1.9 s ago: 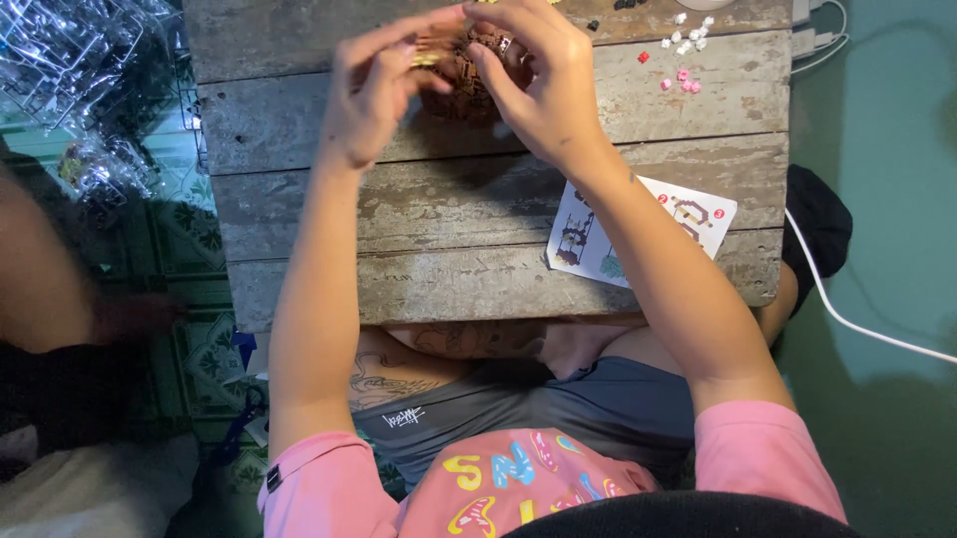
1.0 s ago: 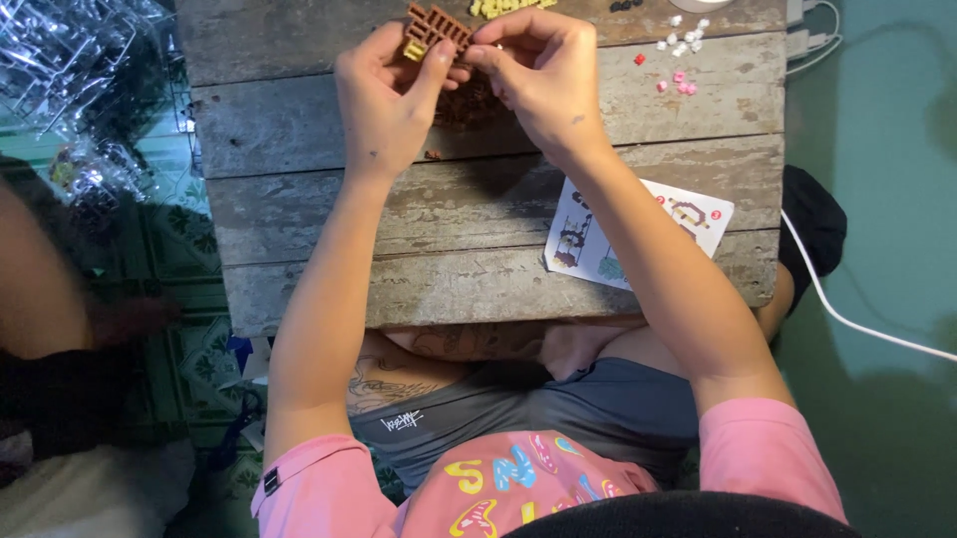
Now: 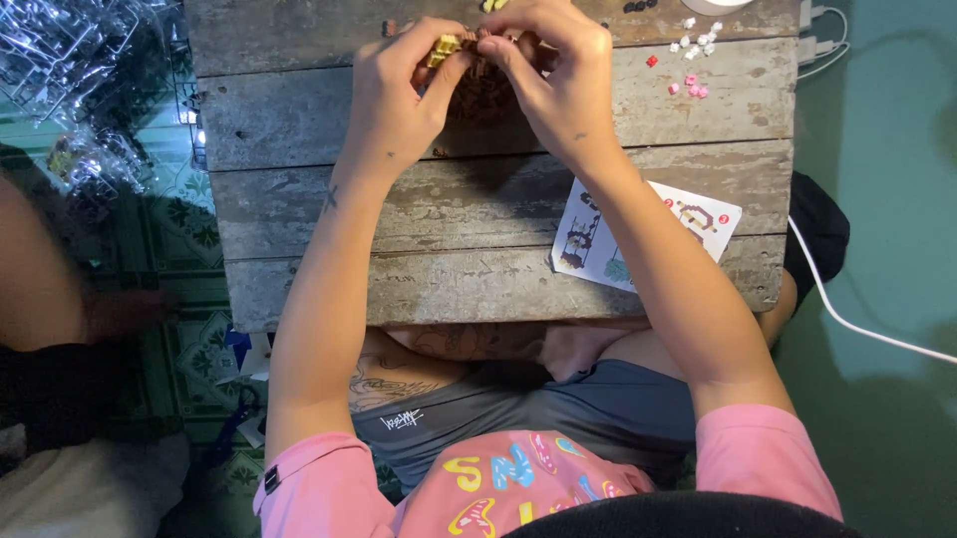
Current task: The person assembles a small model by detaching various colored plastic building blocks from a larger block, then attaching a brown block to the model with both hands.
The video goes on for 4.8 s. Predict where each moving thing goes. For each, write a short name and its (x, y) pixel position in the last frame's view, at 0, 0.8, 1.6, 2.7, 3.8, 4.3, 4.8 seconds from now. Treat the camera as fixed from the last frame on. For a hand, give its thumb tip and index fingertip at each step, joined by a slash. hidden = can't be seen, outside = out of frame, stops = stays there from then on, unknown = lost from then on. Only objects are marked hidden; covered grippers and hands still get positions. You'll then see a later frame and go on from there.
brown and yellow block model: (453, 48) (425, 19) (462, 46) (473, 43) (475, 40) (420, 5) (470, 37)
left hand: (470, 57)/(468, 34) (440, 22)/(432, 5) (475, 56)/(473, 34) (476, 50)/(480, 29) (476, 53)/(481, 21) (428, 9)/outside (475, 49)/(475, 17)
right hand: (482, 43)/(487, 24) (476, 75)/(463, 58) (490, 57)/(497, 49) (495, 56)/(496, 45) (491, 55)/(496, 43) (474, 87)/(466, 74) (493, 59)/(493, 41)

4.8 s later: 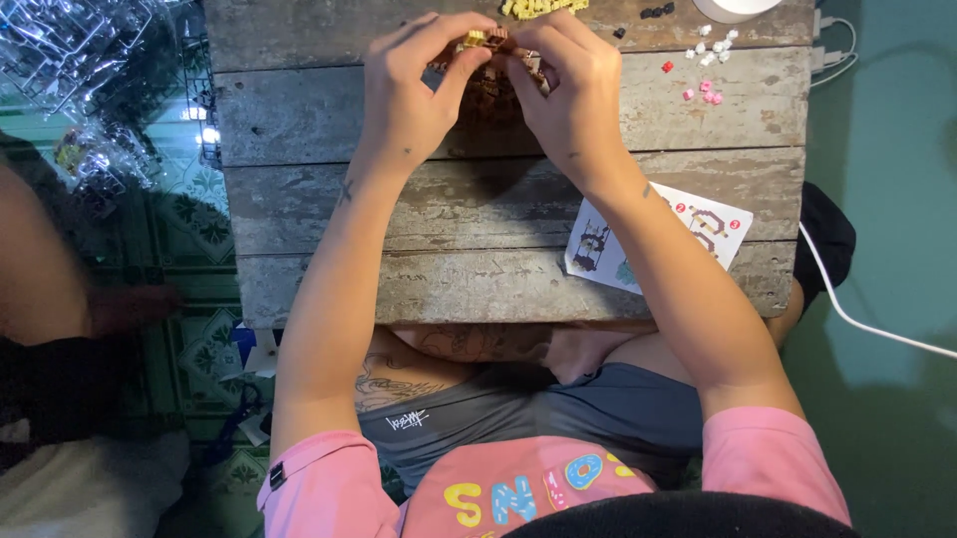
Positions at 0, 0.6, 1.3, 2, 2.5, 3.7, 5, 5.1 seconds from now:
brown and yellow block model: (484, 39) (441, 6) (489, 34) (477, 28) (480, 29) (475, 24) (486, 23) (489, 21)
left hand: (488, 52)/(490, 20) (458, 15)/outside (494, 50)/(493, 15) (486, 42)/(487, 10) (485, 41)/(476, 2) (482, 36)/(478, 1) (484, 35)/outside (486, 40)/outside
right hand: (506, 61)/(506, 43) (494, 76)/(491, 49) (509, 59)/(510, 47) (497, 59)/(506, 41) (492, 80)/(494, 75) (490, 65)/(493, 52) (539, 7)/(572, 36) (521, 27)/(535, 20)

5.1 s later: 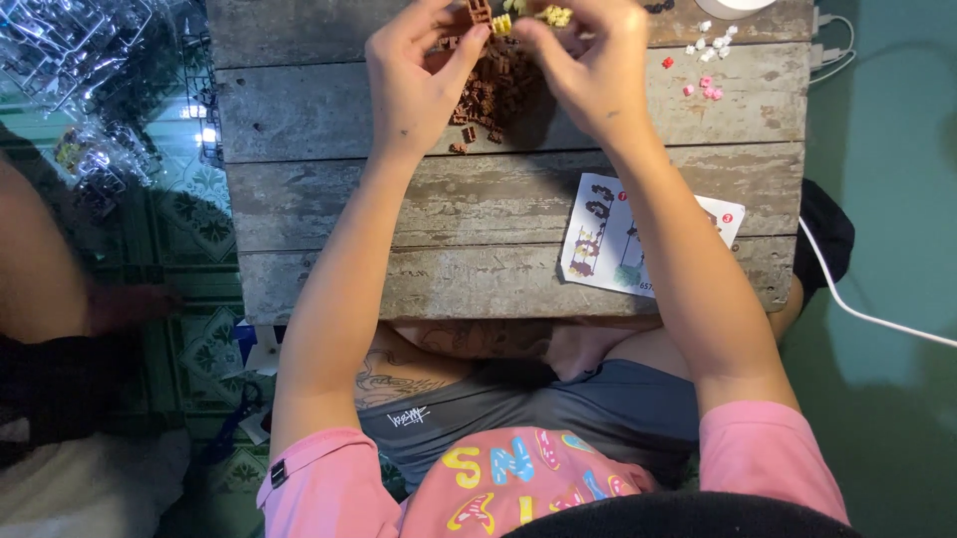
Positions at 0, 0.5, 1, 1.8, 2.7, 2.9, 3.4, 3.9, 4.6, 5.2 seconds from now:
brown and yellow block model: (486, 18) (478, 19) (489, 21) (488, 12) (505, 17) (507, 17) (500, 23) (476, 37) stops
left hand: (483, 37)/outside (486, 38)/outside (490, 41)/outside (483, 32)/outside (494, 37)/(496, 11) (495, 35)/(496, 9) (490, 37)/(499, 11) (487, 35)/(492, 16) (457, 46)/(485, 26) (488, 60)/outside
right hand: (519, 25)/(532, 18) (496, 56)/(501, 51) (514, 44)/(517, 35) (532, 10)/(553, 20) (516, 37)/(521, 24) (519, 36)/(524, 26) (512, 39)/(515, 26) (487, 75)/(479, 61) (496, 69)/(494, 50) (503, 47)/(500, 31)

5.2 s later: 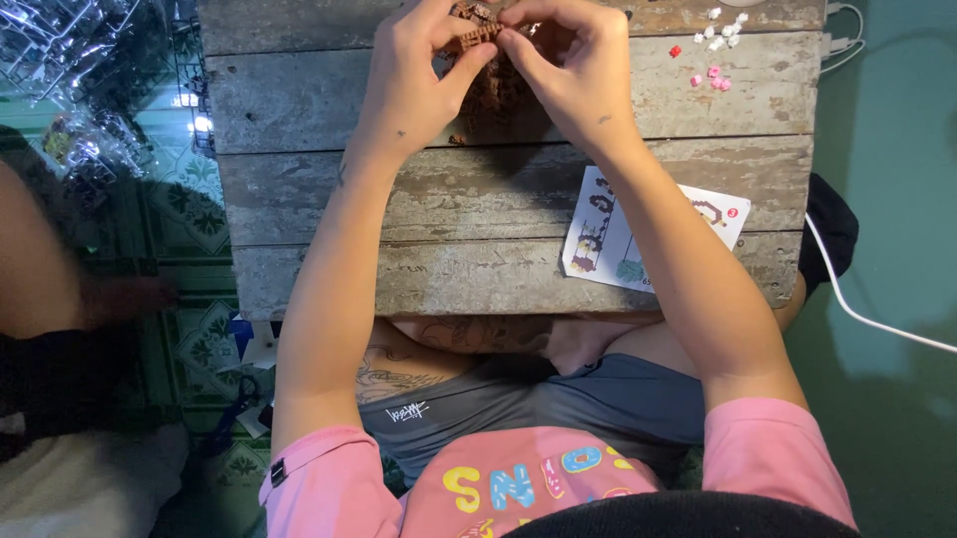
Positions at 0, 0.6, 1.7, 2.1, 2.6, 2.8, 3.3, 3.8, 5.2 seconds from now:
brown and yellow block model: (477, 33) (442, 9) (458, 13) (493, 15) (468, 15) (476, 16) (497, 19) (502, 15) outside
left hand: (490, 52)/outside (455, 11)/outside (458, 6)/outside (485, 24)/outside (474, 15)/outside (463, 5)/outside (489, 30)/(489, 13) (494, 29)/(493, 19) (481, 20)/(485, 9)
right hand: (505, 38)/(502, 21) (484, 71)/(479, 53) (482, 59)/(477, 40) (499, 28)/(502, 8) (486, 60)/(478, 47) (482, 69)/(471, 52) (504, 24)/(501, 11) (507, 31)/(503, 22) outside

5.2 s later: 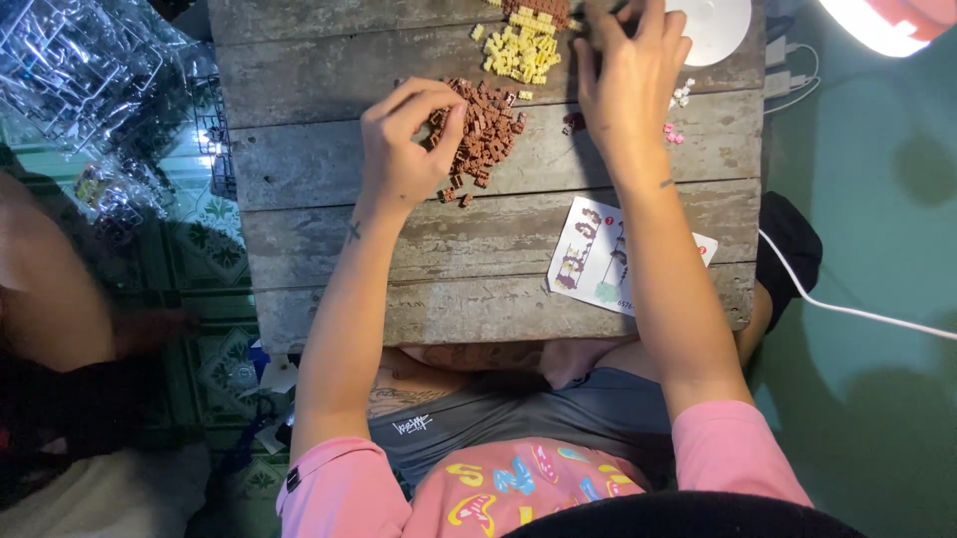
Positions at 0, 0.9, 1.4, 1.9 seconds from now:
brown and yellow block model: (534, 12) (469, 105) stops
pale brick separator tool: hidden (520, 99) (531, 127) (527, 133)
left hand: (461, 108)/(464, 101) (480, 118)/(468, 68) (479, 121)/(481, 99) (474, 116)/(474, 103)
right hand: (585, 39)/(589, 11) (521, 94)/(519, 92) (494, 127)/(504, 119) (492, 122)/(499, 116)

